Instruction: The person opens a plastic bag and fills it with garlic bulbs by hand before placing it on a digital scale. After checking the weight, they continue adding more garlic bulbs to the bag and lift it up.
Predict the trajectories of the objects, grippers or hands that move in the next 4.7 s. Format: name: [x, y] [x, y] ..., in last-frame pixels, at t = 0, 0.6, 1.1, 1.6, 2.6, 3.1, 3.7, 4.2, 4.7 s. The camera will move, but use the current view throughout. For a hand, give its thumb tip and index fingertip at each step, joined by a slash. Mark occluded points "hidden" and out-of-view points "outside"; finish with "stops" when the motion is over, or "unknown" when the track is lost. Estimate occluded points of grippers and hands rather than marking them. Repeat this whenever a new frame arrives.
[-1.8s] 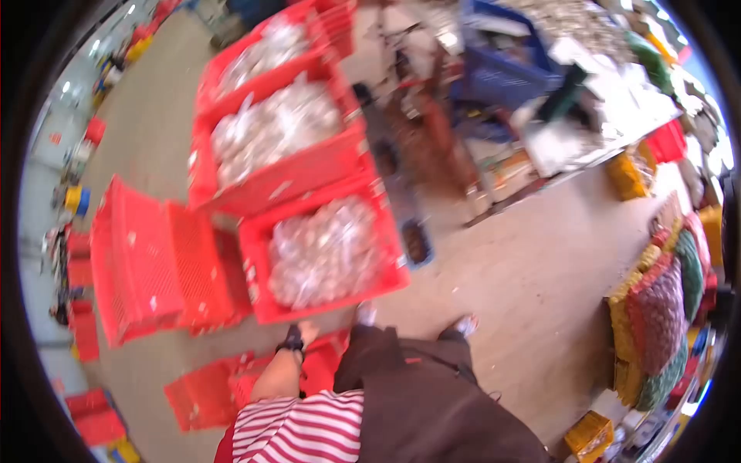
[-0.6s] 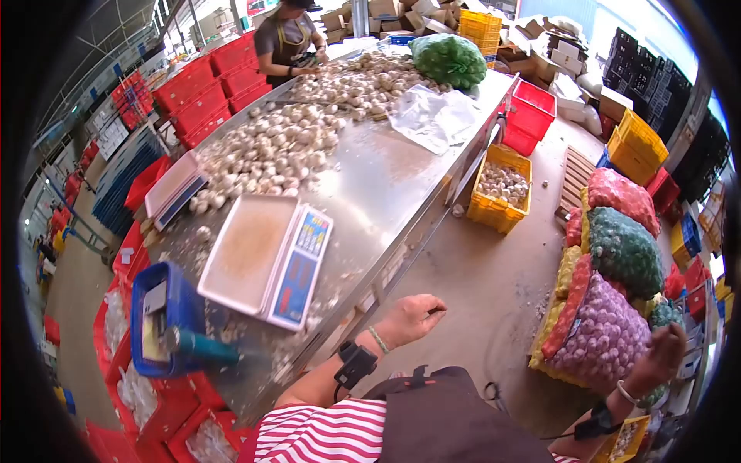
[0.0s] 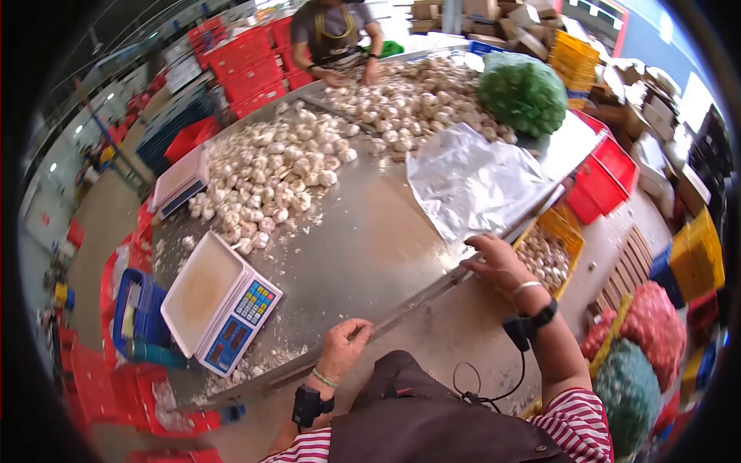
translucent plastic bag: [472, 183] [468, 165] [469, 150] [477, 150] [365, 267] [337, 304] [348, 227] [345, 234] [238, 233]
stack of white plastic bags: [477, 183] [473, 163] [479, 151] [494, 149] [488, 169] [477, 168] stops
left hand: [369, 328]/[370, 327] [412, 226]/[414, 231] [437, 199]/[415, 202] [438, 190]/[437, 196] [295, 332]/[296, 330] [301, 329]/[309, 324] [308, 249]/[291, 239] [276, 272]/[261, 267] [271, 245]/[270, 234]
right hand: [466, 263]/[469, 243] [447, 213]/[448, 211] [451, 190]/[449, 178] [465, 195]/[460, 186] [503, 157]/[493, 156] [386, 268]/[391, 272] [404, 205]/[403, 202] [394, 194]/[396, 191] [286, 246]/[268, 251]

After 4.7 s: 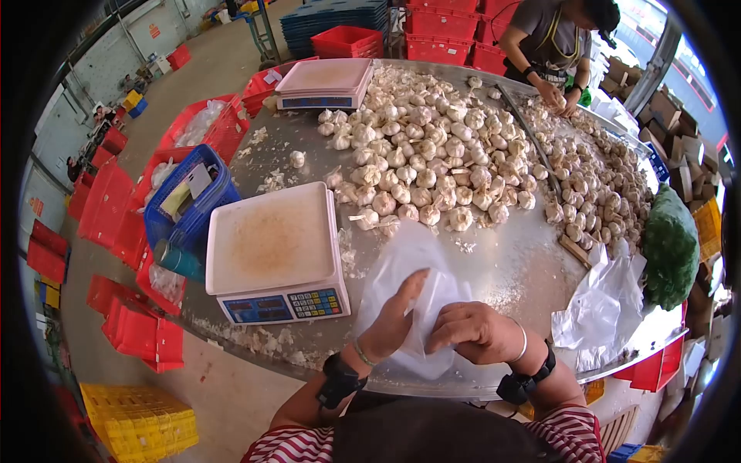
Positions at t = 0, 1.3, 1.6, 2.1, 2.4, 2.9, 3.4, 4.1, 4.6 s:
translucent plastic bag: [411, 295] [404, 323] [412, 338] [443, 353] [456, 351] [418, 345] [415, 333] [398, 332] [417, 344]
garlic bulb: [298, 159] [298, 159] [298, 159] [298, 159] [298, 159] [298, 159] [298, 159] [378, 179] [358, 189]
left hand: [425, 307]/[425, 277] [423, 365]/[414, 343] [352, 382]/[342, 364] [393, 352]/[394, 327] [395, 351]/[398, 340] [357, 346]/[356, 336] [368, 353]/[365, 347] [350, 341]/[352, 337] [357, 349]/[360, 347]
right hand: [452, 340]/[433, 343] [410, 383]/[408, 373] [469, 329]/[468, 323] [517, 313]/[521, 309] [532, 313]/[529, 305] [511, 267]/[502, 224] [299, 169]/[284, 148] [379, 198]/[375, 181] [404, 213]/[398, 188]

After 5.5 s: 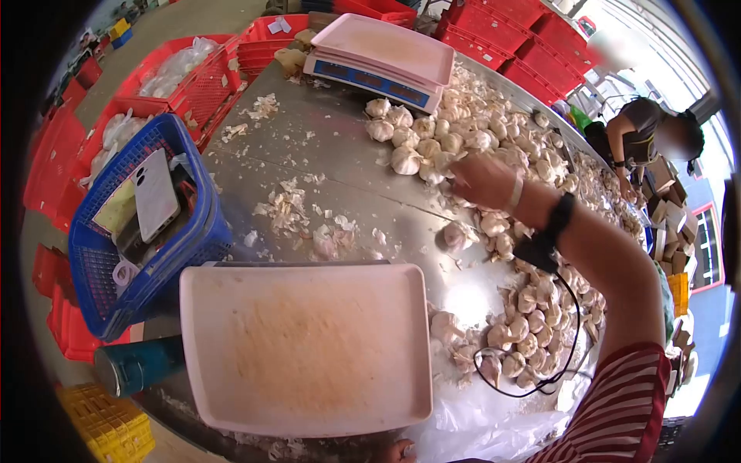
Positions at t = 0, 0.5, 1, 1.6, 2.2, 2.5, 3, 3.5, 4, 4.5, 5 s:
translucent plastic bag: [486, 426] [465, 422] [461, 435] [455, 452] [504, 454] [517, 458] [520, 458] [502, 459] [501, 414] [517, 404] [503, 427]
right hand: [453, 195]/[452, 177] [368, 145]/[371, 121] [465, 233]/[467, 212] [511, 460]/[507, 445] [531, 443]/[529, 437] [554, 450]/[551, 446] [523, 459]/[533, 441] [501, 450]/[516, 426] [516, 396]/[533, 373] [530, 397]/[542, 371] [544, 395]/[535, 397]

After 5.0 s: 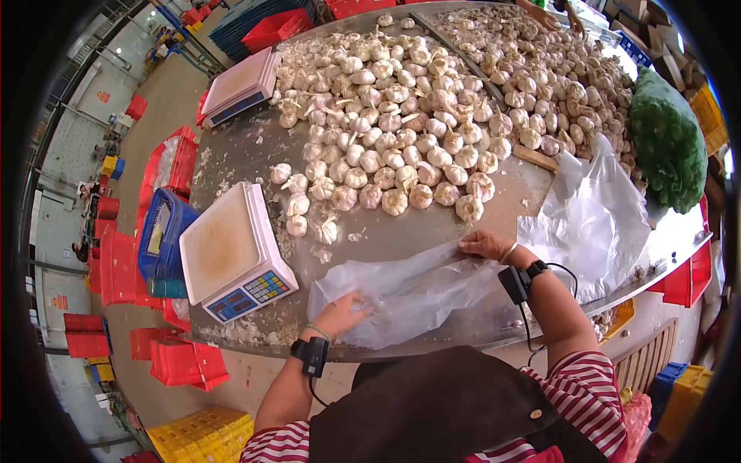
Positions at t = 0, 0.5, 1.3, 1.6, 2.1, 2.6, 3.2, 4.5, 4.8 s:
garlic bulb: [326, 231] [326, 231] [328, 234] [371, 271] [394, 294] stops
garlic bulb: [469, 208] [467, 204] [443, 257] [434, 281] [424, 291] stops
garlic bulb: [446, 194] [446, 194] [446, 194] [446, 194] [444, 194] [466, 227] [446, 275] [451, 286] [451, 286]
garlic bulb: [395, 201] [395, 201] [395, 201] [395, 201] [395, 201] [404, 205] [366, 253] [360, 280] [364, 284]
garlic bulb: [420, 197] [420, 197] [420, 197] [420, 197] [420, 197] [420, 197] [420, 197] [401, 251] [389, 289]
left hand: [370, 315]/[364, 305] [361, 269]/[359, 259] [303, 221]/[331, 216] [356, 249]/[384, 262] [392, 267]/[386, 249] [410, 216]/[401, 191] [344, 230]/[377, 234] [367, 282]/[351, 259] [360, 233]/[355, 226]
right hand: [457, 251]/[458, 258] [460, 211]/[460, 194] [456, 221]/[422, 233] [415, 276]/[419, 269] [439, 207]/[439, 184] [488, 200]/[454, 201] [438, 294]/[438, 270] [394, 256]/[388, 233] [391, 300]/[379, 279]

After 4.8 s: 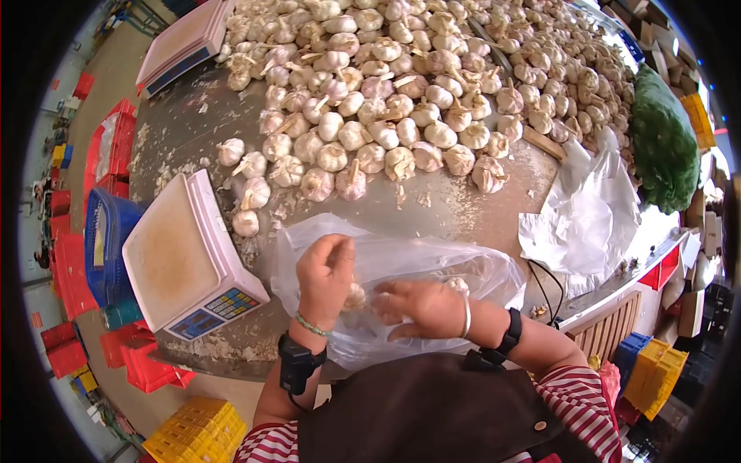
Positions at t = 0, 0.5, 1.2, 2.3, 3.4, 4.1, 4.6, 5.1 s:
garlic bulb: [388, 306] [376, 278] stops
garlic bulb: [489, 174] [489, 178] [481, 270] [462, 258] [388, 280] stops
garlic bulb: [351, 183] [350, 180] [404, 301] [351, 303] [370, 343] hidden hidden hidden
garlic bulb: [459, 160] [459, 160] [459, 160] [459, 160] [452, 167] [389, 302] [382, 290] [386, 331]
garlic bulb: [427, 156] [427, 156] [427, 156] [427, 156] [427, 156] [420, 163] [478, 177] [454, 307]
left hand: [352, 246]/[342, 235] [369, 199]/[363, 173] [394, 270]/[420, 276] [362, 292]/[360, 281] [368, 286]/[376, 282] [378, 260]/[398, 288] [337, 245]/[382, 261] [330, 281]/[394, 313]
right hand: [397, 327]/[382, 304] [482, 188]/[493, 165] [515, 274]/[479, 236] [456, 283]/[460, 242] [450, 180]/[458, 154] [419, 161]/[430, 146] [488, 172]/[475, 156] [459, 318]/[439, 298]

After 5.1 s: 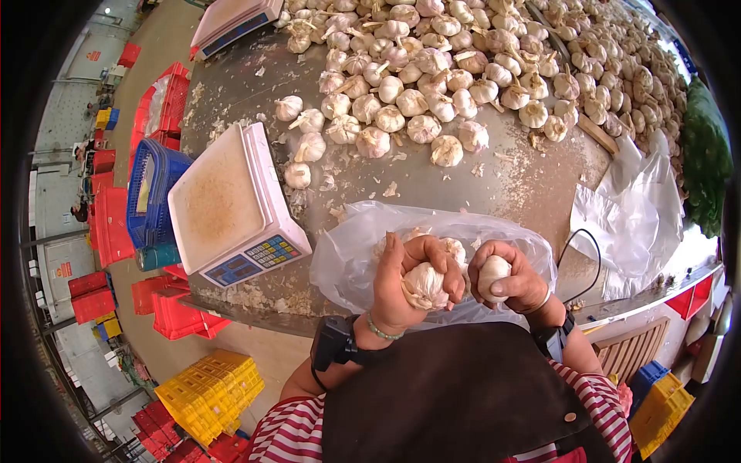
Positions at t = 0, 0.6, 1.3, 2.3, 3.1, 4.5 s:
garlic bulb: [425, 285] [460, 265] [466, 270] hidden hidden hidden
garlic bulb: [494, 278] hidden hidden [483, 253] stops
garlic bulb: [472, 137] [472, 137] [472, 137] [472, 137] [462, 179] [417, 256]
garlic bulb: [447, 150] [447, 150] [447, 150] [447, 150] [447, 150] [545, 173]
left hand: [376, 226]/[436, 267] [433, 250]/[466, 242] [456, 279]/[466, 242] [491, 282]/[494, 279] [413, 234]/[441, 236] [424, 272]/[421, 244]
right hand: [498, 286]/[481, 264] [478, 279]/[469, 222] [471, 300]/[454, 240] [670, 308]/[666, 290] [466, 200]/[455, 160] [553, 174]/[537, 154]

